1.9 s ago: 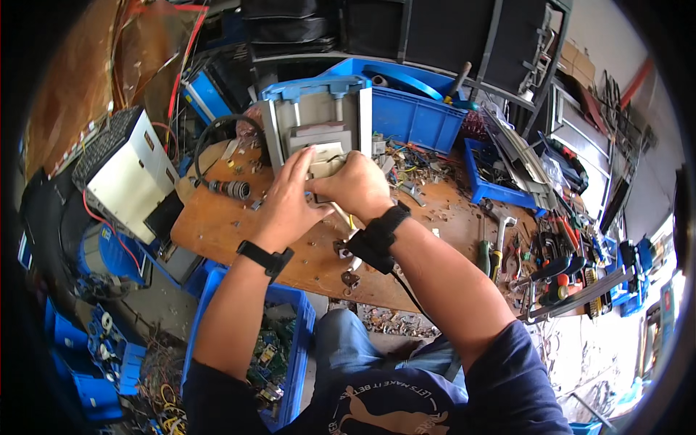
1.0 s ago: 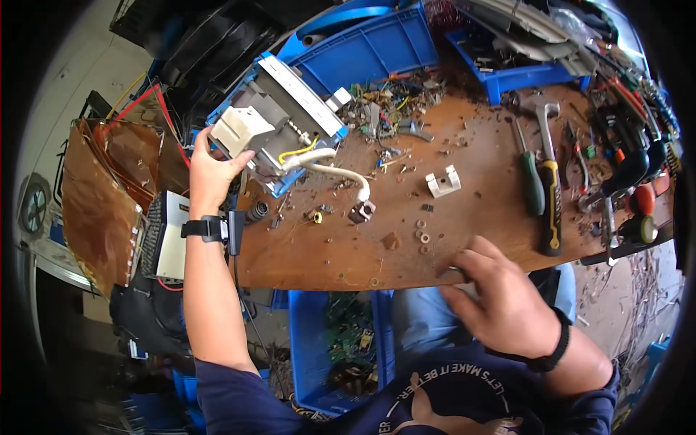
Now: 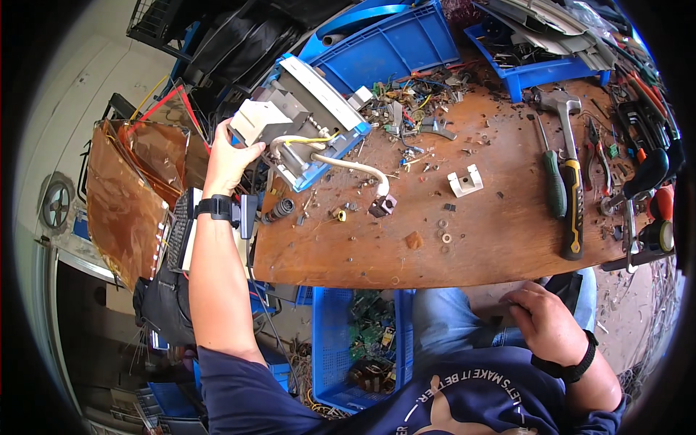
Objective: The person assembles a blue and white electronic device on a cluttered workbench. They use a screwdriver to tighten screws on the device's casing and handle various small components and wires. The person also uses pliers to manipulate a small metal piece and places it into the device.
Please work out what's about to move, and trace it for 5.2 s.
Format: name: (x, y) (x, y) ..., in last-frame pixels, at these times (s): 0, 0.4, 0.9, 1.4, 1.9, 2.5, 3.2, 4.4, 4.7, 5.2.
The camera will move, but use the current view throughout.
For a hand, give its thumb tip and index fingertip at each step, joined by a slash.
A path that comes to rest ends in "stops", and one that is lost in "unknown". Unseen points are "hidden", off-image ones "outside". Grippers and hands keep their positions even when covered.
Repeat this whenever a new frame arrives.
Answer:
blue and white electronic device: (300, 120) (301, 119) (299, 119) (292, 119) (293, 123) (310, 148) (323, 149) (301, 158) (302, 153) (300, 149)
thin metal hex key: (505, 302) (510, 307) (494, 303) (318, 120) hidden hidden hidden hidden hidden hidden
left hand: (264, 144)/(239, 119) (266, 130)/(238, 119) (268, 142)/(239, 126) (280, 152)/(245, 131) (309, 177)/(261, 158) (366, 225)/(344, 218) (388, 242)/(349, 227) (343, 264)/(330, 256) (342, 256)/(334, 252) (344, 263)/(336, 252)
right hand: (516, 312)/(508, 303) (518, 316)/(510, 308) (498, 311)/(495, 303) (328, 130)/(327, 135) (304, 132)/(318, 158) (347, 159)/(337, 191) (354, 188)/(364, 210) (283, 83)/(279, 68) (281, 89)/(287, 74) (367, 181)/(379, 183)

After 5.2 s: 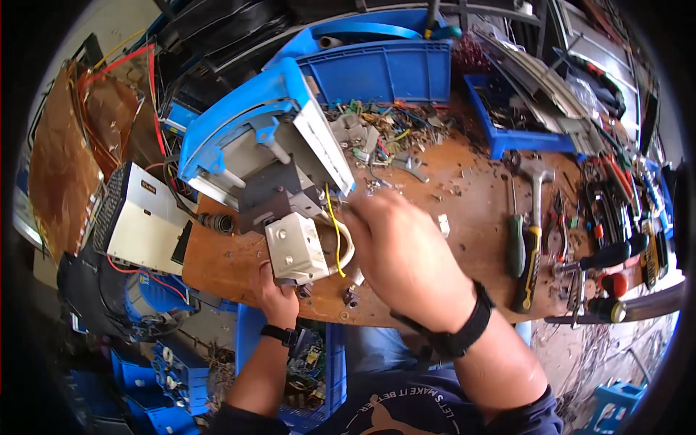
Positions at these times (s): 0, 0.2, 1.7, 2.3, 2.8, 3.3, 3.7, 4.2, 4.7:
thin metal hex key: hidden (380, 274) (469, 353) (478, 358) (472, 359) hidden hidden hidden hidden
left hand: (284, 282)/(277, 269) (283, 274)/(276, 262) (288, 251)/(253, 240) (255, 259)/(222, 235) (250, 264)/(229, 255) (254, 282)/(226, 271) (255, 289)/(222, 276) (258, 291)/(223, 283) (267, 292)/(226, 282)
right hand: (355, 221)/(364, 224) (389, 284)/(390, 278) (470, 361)/(466, 353) (478, 365)/(476, 358) (476, 364)/(472, 361) (490, 357)/(491, 346) (505, 362)/(513, 342) (513, 347)/(517, 330) (510, 335)/(513, 319)

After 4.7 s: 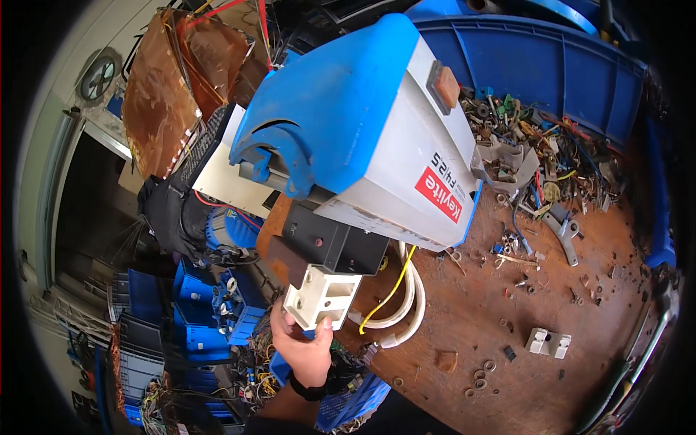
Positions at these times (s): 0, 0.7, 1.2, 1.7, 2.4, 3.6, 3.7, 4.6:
left hand: (327, 318)/(284, 291) (336, 320)/(291, 293) (335, 319)/(293, 292) (332, 319)/(291, 292) (332, 316)/(290, 289) (321, 315)/(289, 289) (322, 315)/(289, 289) (341, 300)/(296, 271)
right hand: outside/(553, 422) (543, 431)/(557, 416) (541, 433)/(554, 419) outside/(552, 422) outside/(550, 424) outside/(546, 433) outside/(546, 433) outside

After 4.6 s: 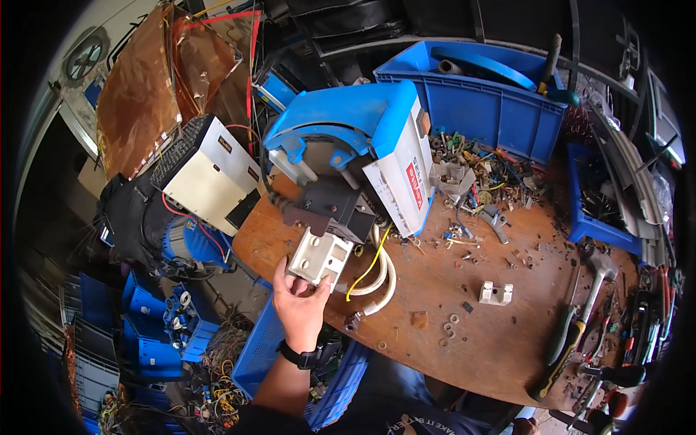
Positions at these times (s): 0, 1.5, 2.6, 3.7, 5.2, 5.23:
green-handled screwdriver: (563, 324) hidden hidden (570, 301) (538, 293) (537, 293)
thin metal hex key: hidden (450, 305) hidden (540, 306) stops
small white plastic bracket: (496, 294) (496, 294) (496, 294) (496, 294) (538, 268) (536, 269)
left hand: (327, 279)/(288, 256) (312, 256)/(298, 244) (303, 256)/(295, 242) (313, 255)/(307, 249) (286, 231)/(312, 247) (287, 231)/(315, 248)
right hand: (511, 428)/(520, 415) (477, 324)/(478, 315) (550, 271)/(552, 273) (551, 322)/(574, 308) (541, 310)/(548, 306) (542, 308)/(549, 303)

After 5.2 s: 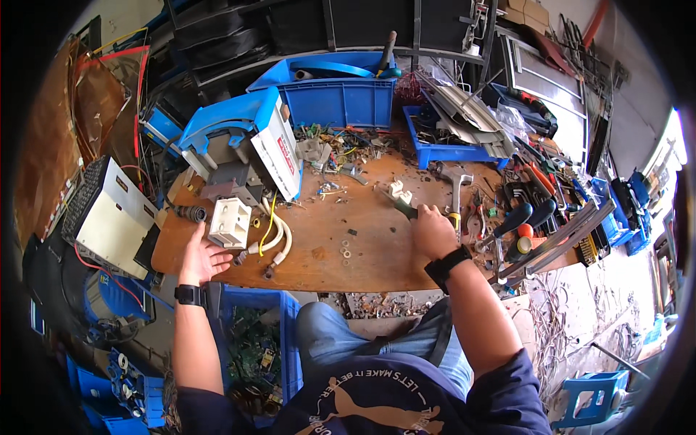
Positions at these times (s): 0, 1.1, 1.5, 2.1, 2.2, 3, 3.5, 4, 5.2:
green-handled screwdriver: (405, 207) (416, 207) (416, 207) (416, 207) (416, 207) (411, 203) (401, 265) (341, 296) (387, 273)
small brown square piece: (319, 253) (319, 253) (319, 253) (319, 253) (319, 253) (319, 253) (319, 253) (319, 253) (341, 223)
left hand: (200, 220)/(223, 237) (213, 208)/(238, 217) (192, 231)/(209, 235) (215, 280)/(215, 278) (211, 283)/(211, 281) (216, 248)/(205, 244) (225, 249)/(213, 243) stops
right hand: (417, 219)/(422, 214) (259, 213)/(261, 227) (371, 235)/(380, 232) (446, 242)/(461, 224) (443, 244)/(456, 225) (419, 207)/(426, 203) (420, 285)/(415, 255) (368, 313)/(355, 288) (413, 287)/(404, 268)

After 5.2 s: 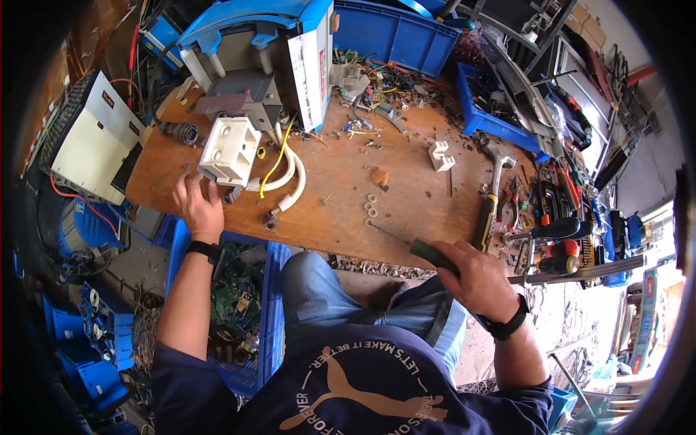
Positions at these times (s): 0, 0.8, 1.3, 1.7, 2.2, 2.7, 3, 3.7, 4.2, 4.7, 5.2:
blue and white electronic device: (261, 74) (261, 74) (261, 74) (261, 74) (261, 74) (261, 74) (264, 68) (258, 73) (299, 58) (286, 73) (260, 93)
green-handled screwdriver: (424, 251) (425, 184) (411, 133) (409, 118) (483, 154) (474, 173) hidden hidden hidden hidden hidden
left hand: (212, 183)/(199, 174) (212, 185)/(200, 175) (213, 187)/(202, 178) (215, 186)/(206, 177) (210, 186)/(200, 177) (195, 148)/(220, 159) (200, 140)/(232, 147) (221, 160)/(244, 153) (269, 154)/(279, 151) (315, 172)/(309, 161) (306, 195)/(305, 177)
right hand: (444, 271)/(439, 247) (443, 202)/(440, 184) (425, 149)/(424, 136) (417, 130)/(419, 121) (485, 169)/(490, 165) (378, 127)/(394, 101) (282, 27)/(338, 0) (272, 14)/outside (351, 6)/(366, 5) (324, 3)/outside (258, 19)/(278, 0)

